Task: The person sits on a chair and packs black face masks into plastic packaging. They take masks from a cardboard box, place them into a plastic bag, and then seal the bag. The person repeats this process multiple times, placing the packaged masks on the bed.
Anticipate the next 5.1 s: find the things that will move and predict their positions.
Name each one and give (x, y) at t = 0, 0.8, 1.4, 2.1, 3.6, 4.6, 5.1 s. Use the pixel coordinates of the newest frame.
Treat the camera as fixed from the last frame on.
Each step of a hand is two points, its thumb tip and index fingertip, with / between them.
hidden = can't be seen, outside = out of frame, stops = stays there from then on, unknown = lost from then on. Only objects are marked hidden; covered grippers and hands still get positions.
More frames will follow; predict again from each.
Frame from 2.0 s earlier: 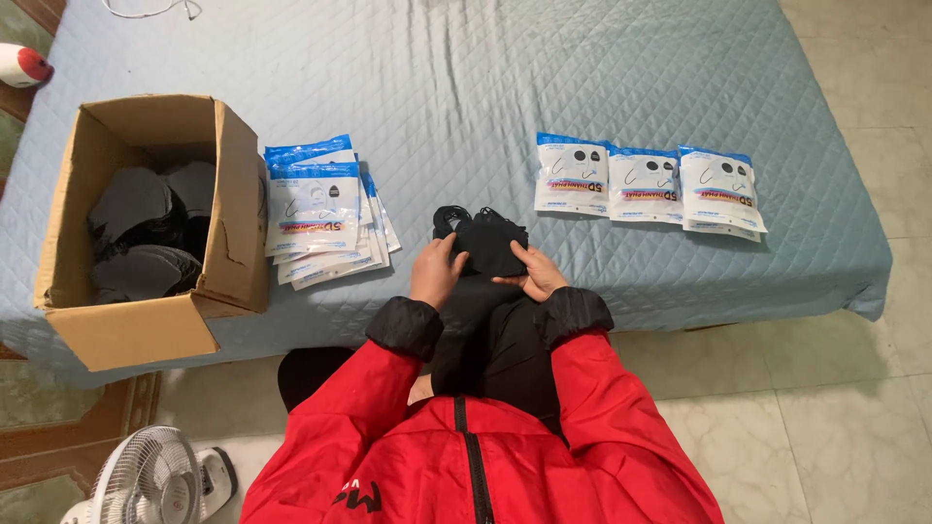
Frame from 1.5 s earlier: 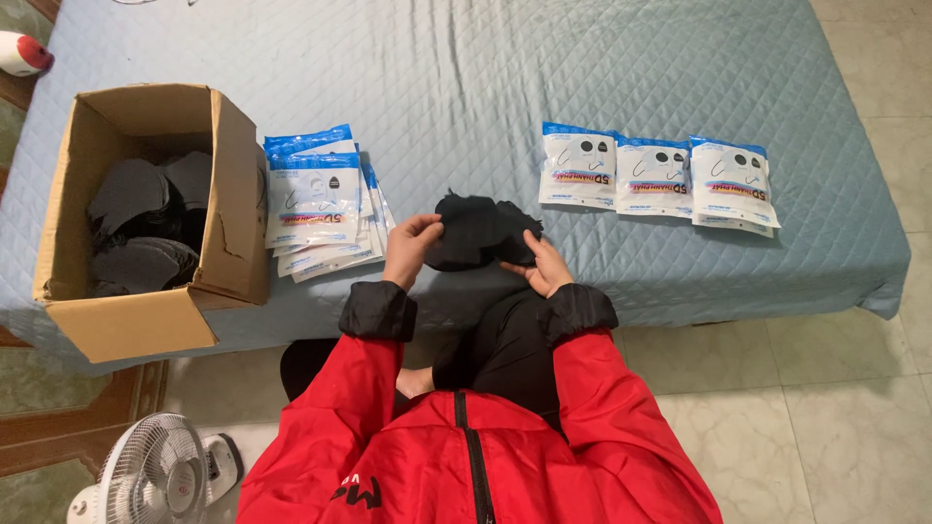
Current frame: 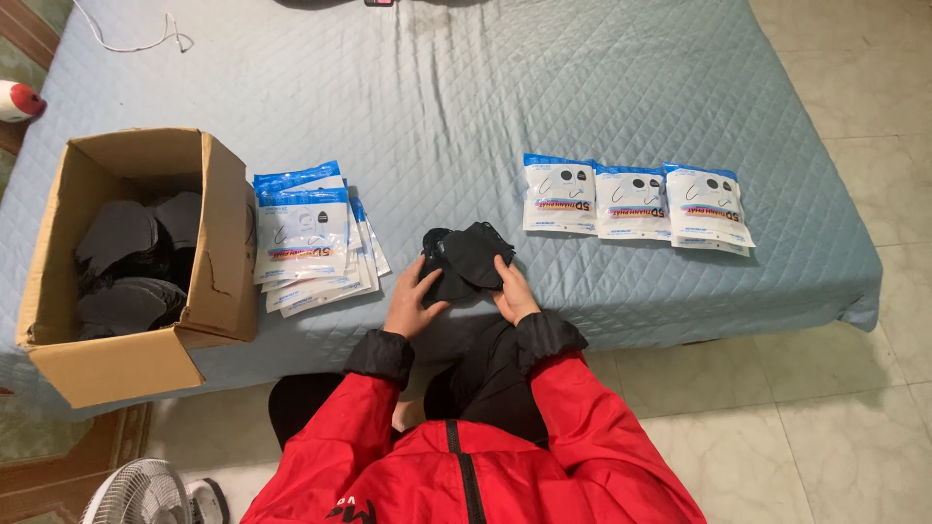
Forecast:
bunch of black face masks: (478, 255) (483, 253) (473, 263) (508, 247) (477, 261) (473, 264) (485, 259)
left hand: (448, 302)/(442, 268) (437, 271)/(428, 246) (449, 266)/(439, 253) (415, 267)/(413, 259) (444, 264)/(436, 236) (435, 270)/(434, 255) (428, 262)/(431, 254)
right hand: (496, 252)/(491, 245) (509, 248)/(489, 250) (487, 259)/(477, 260) (526, 249)/(518, 247) (510, 250)/(484, 252) (493, 259)/(485, 256) (488, 266)/(489, 251)

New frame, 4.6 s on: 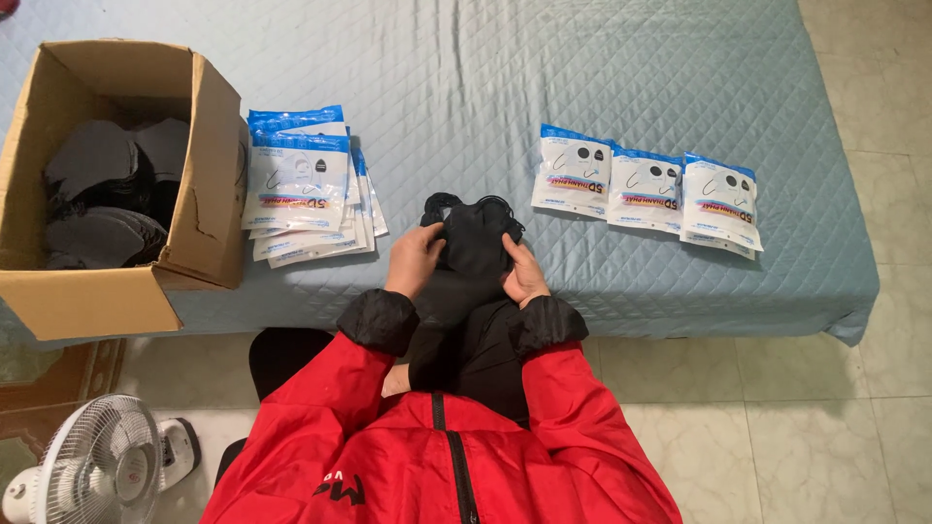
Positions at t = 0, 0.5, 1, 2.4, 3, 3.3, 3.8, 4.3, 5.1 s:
bunch of black face masks: (481, 237) (494, 233) (517, 223) (490, 235) (514, 228) (512, 228) (503, 228) (480, 234) (482, 233)
black face mask: hidden (467, 238) (444, 227) hidden hidden hidden hidden hidden hidden
black face mask: hidden hidden hidden (466, 241) (444, 236) stops
left hand: (441, 239)/(442, 223) (436, 230)/(440, 222) (414, 235)/(413, 228) (439, 247)/(438, 243) (415, 242)/(414, 234) (414, 244)/(414, 233) (437, 259)/(417, 222) (444, 263)/(428, 219) (443, 266)/(443, 234)
right hand: (502, 235)/(493, 230) (496, 241)/(498, 226) (523, 232)/(532, 223) (499, 238)/(501, 225) (528, 229)/(521, 229) (533, 226)/(518, 230) (523, 222)/(508, 225) (500, 225)/(490, 220) (504, 224)/(494, 217)

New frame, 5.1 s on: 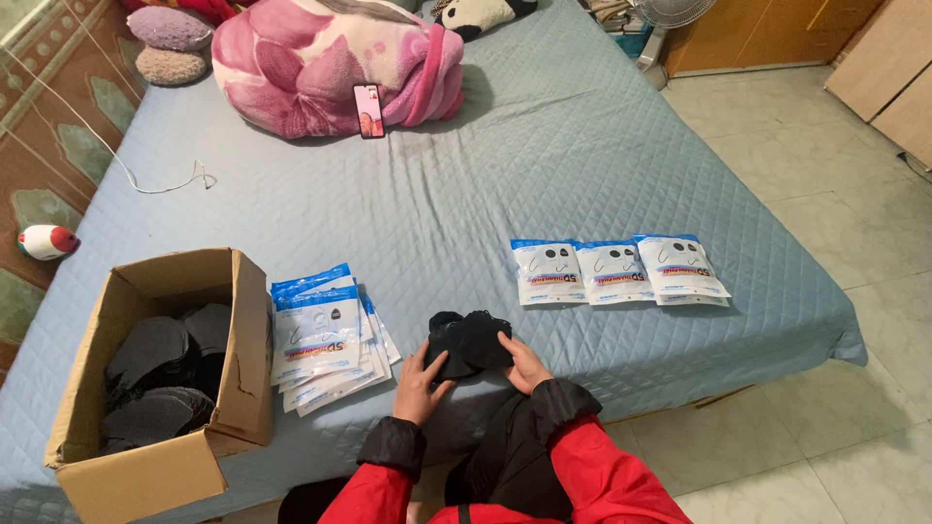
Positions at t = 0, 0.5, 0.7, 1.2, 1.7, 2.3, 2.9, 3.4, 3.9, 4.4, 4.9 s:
bunch of black face masks: (481, 341) (480, 341) (484, 338) (494, 332) (475, 350) (475, 351) (492, 335) (504, 324) (491, 331) (478, 342) (480, 344)
left hand: (453, 379)/(446, 349) (453, 380)/(448, 351) (454, 380)/(449, 350) (456, 381)/(442, 345) (449, 363)/(442, 337) (447, 363)/(443, 361) (417, 354)/(414, 349) (417, 357)/(412, 346) (420, 370)/(418, 353) (429, 356)/(423, 342) (446, 365)/(443, 359)
right hand: (497, 329)/(487, 325) (496, 329)/(487, 324) (499, 327)/(490, 323) (516, 323)/(496, 327) (491, 340)/(479, 343) (489, 342)/(477, 345) (503, 337)/(497, 334) (525, 323)/(513, 325) (511, 331)/(506, 329) (492, 340)/(487, 334) (489, 341)/(487, 336)

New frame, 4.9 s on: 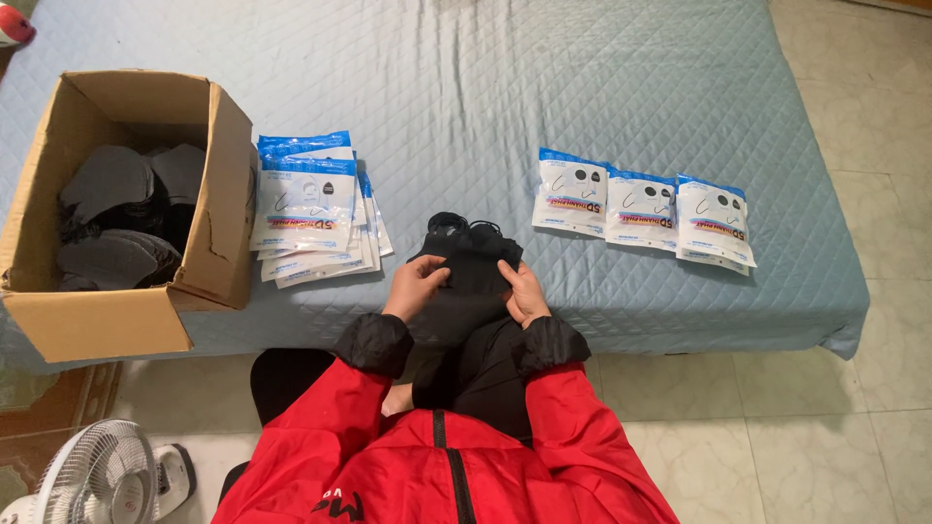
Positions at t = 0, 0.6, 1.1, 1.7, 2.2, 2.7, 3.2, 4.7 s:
bunch of black face masks: (488, 258) (517, 247) (510, 247) (486, 255) (483, 254) (479, 257) (483, 257) (511, 245)
black face mask: (467, 265) (460, 225) (446, 254) (444, 255) hidden hidden hidden hidden
left hand: (447, 271)/(445, 263) (424, 232)/(428, 221) (418, 265)/(417, 250) (436, 261)/(434, 230) (446, 265)/(446, 234) (447, 262)/(446, 240) (449, 262)/(444, 259) (416, 267)/(415, 252)
right hand: (499, 256)/(497, 250) (527, 251)/(522, 248) (525, 251)/(524, 248) (499, 258)/(497, 249) (495, 257)/(495, 248) (490, 260)/(490, 249) (490, 259)/(489, 249) (524, 253)/(529, 251)

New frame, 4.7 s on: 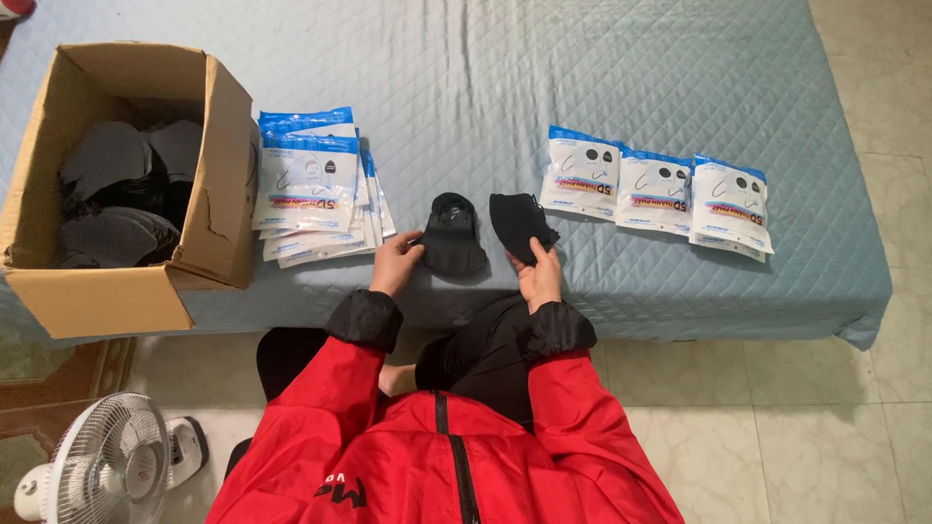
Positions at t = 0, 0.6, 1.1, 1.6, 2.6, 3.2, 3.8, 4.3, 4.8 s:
bunch of black face masks: (520, 227) (518, 226) (518, 228) (513, 229) (506, 230) (489, 229) (472, 235) (471, 236) (497, 227)
left hand: (423, 249)/(422, 234) (455, 280)/(440, 225) (454, 276)/(442, 218) (448, 276)/(440, 222) (444, 276)/(437, 228) (452, 278)/(432, 223) (446, 272)/(427, 223) (444, 272)/(426, 222) (439, 266)/(419, 220)
right hand: (534, 236)/(538, 234) (532, 236)/(537, 234) (530, 235)/(534, 228) (526, 236)/(528, 232) (521, 241)/(533, 242) (498, 231)/(516, 231) (487, 237)/(490, 228) (487, 238)/(490, 230) (511, 237)/(510, 232)

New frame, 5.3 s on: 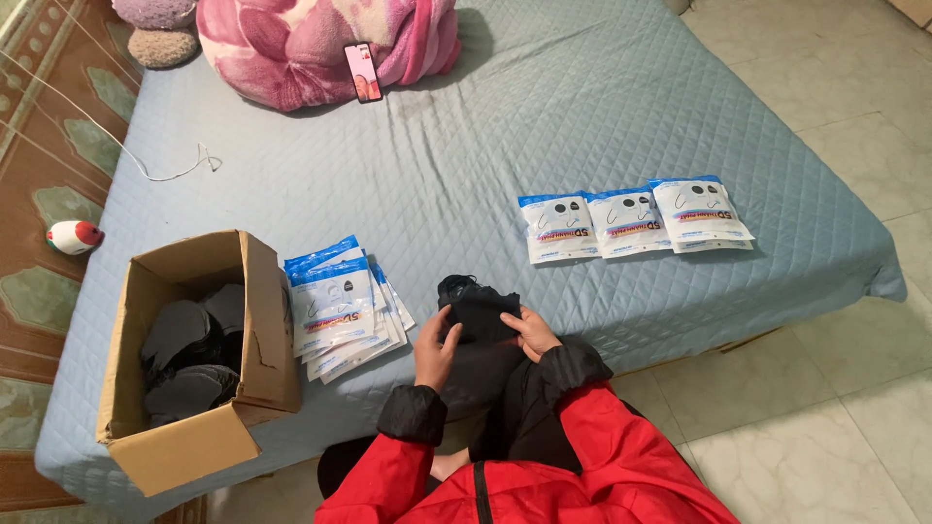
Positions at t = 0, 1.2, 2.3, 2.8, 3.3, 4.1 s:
bunch of black face masks: (485, 313) (508, 300) (501, 297) (484, 311) (498, 312) (509, 302)
black face mask: hidden hidden hidden hidden (471, 326) (452, 318)
left hand: (459, 324)/(449, 303) (438, 313)/(438, 311) (432, 319)/(428, 306) (441, 309)/(439, 297) (448, 333)/(448, 327) (425, 335)/(423, 321)
right hand: (497, 314)/(498, 304) (520, 302)/(521, 295) (520, 284)/(521, 283) (508, 277)/(507, 278) (512, 305)/(511, 305) (519, 299)/(519, 295)

